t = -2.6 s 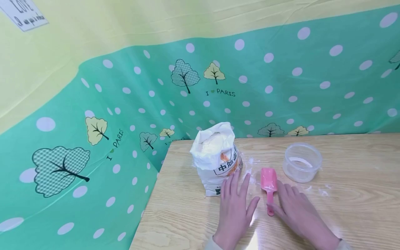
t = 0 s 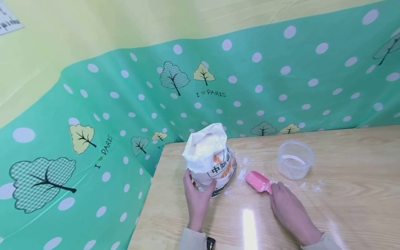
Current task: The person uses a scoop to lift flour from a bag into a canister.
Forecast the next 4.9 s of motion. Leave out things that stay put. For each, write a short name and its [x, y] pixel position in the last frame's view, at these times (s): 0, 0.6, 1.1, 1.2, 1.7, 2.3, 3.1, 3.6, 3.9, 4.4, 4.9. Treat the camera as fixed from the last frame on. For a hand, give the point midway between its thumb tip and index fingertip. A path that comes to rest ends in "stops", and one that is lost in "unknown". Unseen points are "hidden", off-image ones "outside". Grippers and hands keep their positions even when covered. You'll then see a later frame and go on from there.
pink plastic scoop: [262, 183] [260, 184] [258, 182] [257, 181] [258, 177] [257, 167] [257, 146] [255, 139] [250, 138] [240, 137] [233, 138]
right hand: [271, 195] [270, 195] [266, 189] [266, 187] [265, 183] [266, 173] [265, 151] [263, 143] [258, 141] [247, 141] [238, 141]

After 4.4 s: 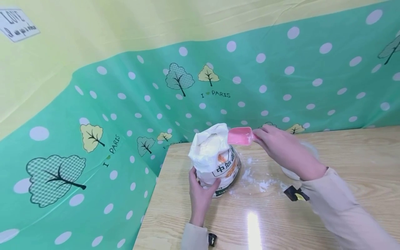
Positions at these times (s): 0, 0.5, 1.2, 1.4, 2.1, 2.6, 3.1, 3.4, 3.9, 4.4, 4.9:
pink plastic scoop: [245, 136] [237, 137] [230, 137] [229, 137] [223, 137] [219, 138] [216, 138] [214, 140] [212, 141] [209, 144] [209, 145]
right hand: [251, 140] [242, 141] [237, 139] [237, 140] [232, 137] [227, 138] [222, 141] [216, 141] [215, 142] [209, 144] [211, 148]

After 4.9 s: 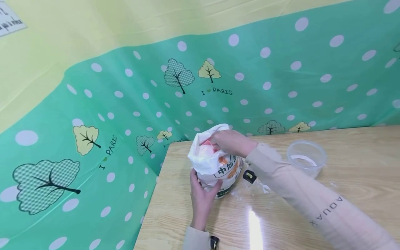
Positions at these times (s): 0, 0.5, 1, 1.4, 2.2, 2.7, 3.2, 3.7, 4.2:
right hand: [212, 149] [208, 150] [207, 151] [206, 149] [214, 147] [219, 146] [220, 141] stops

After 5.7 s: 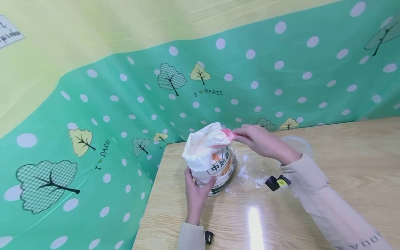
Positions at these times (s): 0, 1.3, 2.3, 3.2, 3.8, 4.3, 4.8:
pink plastic scoop: [222, 138] [246, 136] [262, 136] [277, 139] [287, 140] [297, 143] [303, 145]
right hand: [230, 138] [254, 138] [271, 139] [287, 140] [299, 143] [309, 145] [316, 147]

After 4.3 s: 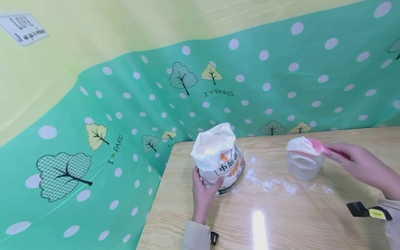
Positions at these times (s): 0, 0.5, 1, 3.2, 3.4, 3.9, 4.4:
pink plastic scoop: [309, 147] [315, 149] [319, 150] [319, 149] [318, 149] [316, 149] [314, 148]
right hand: [322, 150] [330, 153] [334, 152] [334, 154] [333, 154] [331, 155] [329, 153]

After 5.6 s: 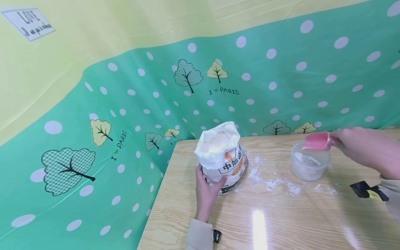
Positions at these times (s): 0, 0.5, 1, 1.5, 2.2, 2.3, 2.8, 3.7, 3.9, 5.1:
pink plastic scoop: [321, 141] [306, 135] [286, 131] [264, 129] [247, 131] [244, 131] [236, 133] [231, 134] [229, 134] [221, 138]
right hand: [331, 144] [317, 139] [297, 137] [272, 133] [252, 132] [249, 132] [241, 137] [240, 135] [238, 137] [223, 137]

